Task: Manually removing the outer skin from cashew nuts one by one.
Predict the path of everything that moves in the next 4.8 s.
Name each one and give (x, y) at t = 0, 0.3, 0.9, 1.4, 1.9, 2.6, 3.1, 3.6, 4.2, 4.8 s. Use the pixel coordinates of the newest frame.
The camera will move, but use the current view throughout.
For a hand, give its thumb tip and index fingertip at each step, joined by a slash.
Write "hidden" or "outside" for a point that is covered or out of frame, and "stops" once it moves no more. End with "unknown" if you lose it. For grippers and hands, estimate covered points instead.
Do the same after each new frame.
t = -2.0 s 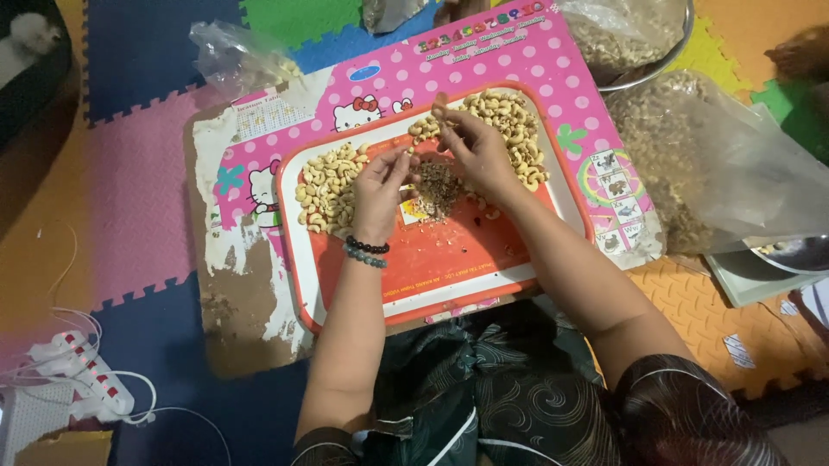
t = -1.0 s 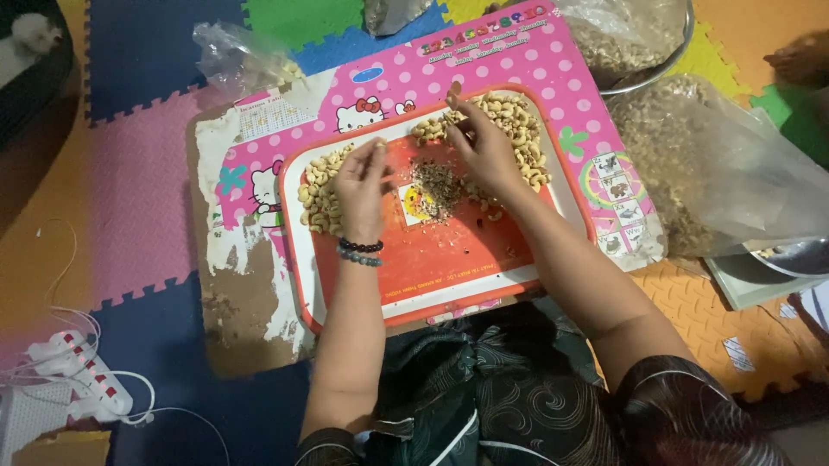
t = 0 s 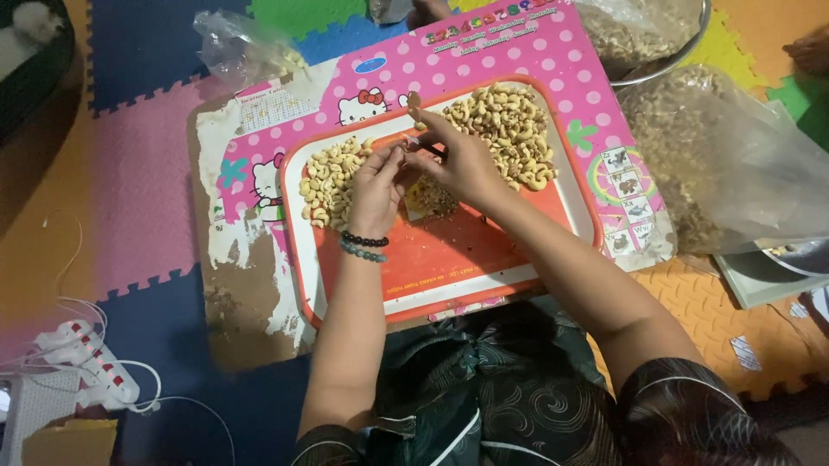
small peeling knife: (416, 109) (413, 129) (413, 129) (412, 135) (418, 127) (417, 130) (415, 140) (420, 127) (416, 135) (417, 135)
right hand: (412, 159)/(412, 112) (423, 156)/(412, 135) (419, 159)/(411, 139) (425, 154)/(410, 139) (422, 150)/(415, 135) (421, 157)/(415, 142) (429, 155)/(422, 152) (429, 149)/(422, 139) stops

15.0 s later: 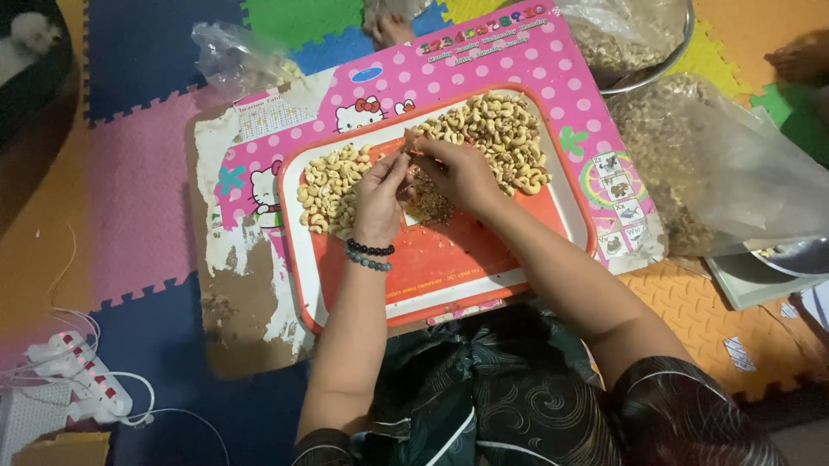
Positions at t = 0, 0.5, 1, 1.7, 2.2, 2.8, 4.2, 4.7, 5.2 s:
small peeling knife: (411, 138) (454, 81) (406, 106) (407, 130) (404, 137) stops
left hand: (404, 157)/(405, 153) (387, 160)/(384, 135) (394, 157)/(389, 143) (392, 156)/(396, 144) (400, 158)/(397, 148) stops
right hand: (419, 158)/(407, 143) (451, 128)/(451, 87) (413, 145)/(406, 110) (412, 158)/(406, 138) (419, 155)/(403, 149) (412, 161)/(405, 145) (422, 153)/(409, 148) (414, 159)/(405, 141) (413, 162)/(409, 147)

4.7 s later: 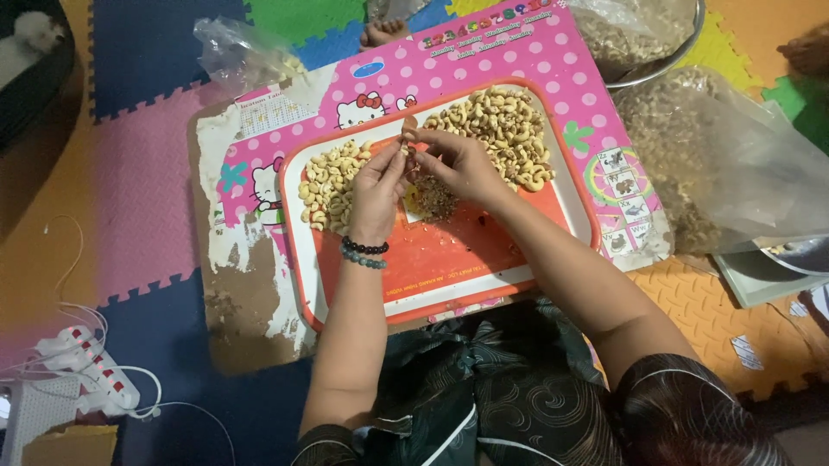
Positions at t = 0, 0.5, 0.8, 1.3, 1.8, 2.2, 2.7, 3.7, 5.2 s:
small peeling knife: (409, 128) (412, 132) (410, 136) (412, 129) (448, 86) (414, 113) (425, 102) (410, 143) (438, 86)
cashew nut: (404, 149) (406, 151) (406, 150) (402, 148) (387, 146) hidden hidden hidden hidden
left hand: (401, 152)/(401, 140) (404, 156)/(401, 144) (403, 155)/(401, 147) (393, 148)/(408, 147) (378, 146)/(390, 140) (386, 150)/(384, 138) (409, 158)/(411, 139) (399, 160)/(404, 154) (409, 165)/(414, 146)
right hand: (416, 155)/(407, 137) (414, 158)/(411, 143) (423, 155)/(408, 145) (414, 156)/(407, 139) (442, 124)/(444, 90) (430, 147)/(414, 114) (414, 160)/(415, 104) (419, 161)/(414, 156) (445, 119)/(439, 91)

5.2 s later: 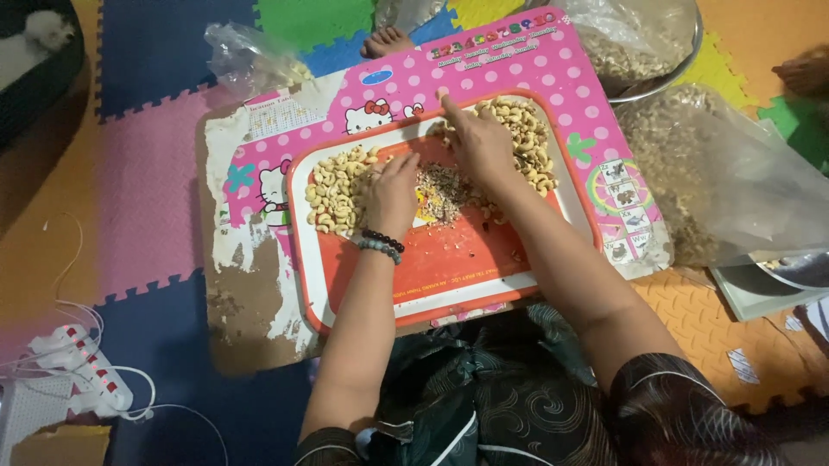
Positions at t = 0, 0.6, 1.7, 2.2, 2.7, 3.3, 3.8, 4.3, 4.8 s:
small peeling knife: (443, 97) (436, 102) (441, 100) (413, 132) (414, 134) (421, 133) (427, 124) (422, 131) (420, 136)
left hand: (413, 173)/(418, 155) (406, 166)/(409, 146) (398, 158)/(399, 142) (408, 162)/(401, 148) (413, 164)/(404, 150) (406, 158)/(406, 148) (409, 160)/(394, 137) (413, 162)/(404, 151) (416, 165)/(408, 155)
right hand: (450, 129)/(444, 102) (441, 140)/(439, 103) (434, 140)/(433, 105) (426, 161)/(413, 140) (420, 162)/(413, 143) (429, 157)/(419, 148) (430, 145)/(421, 129) (426, 156)/(418, 140) (427, 158)/(420, 148)

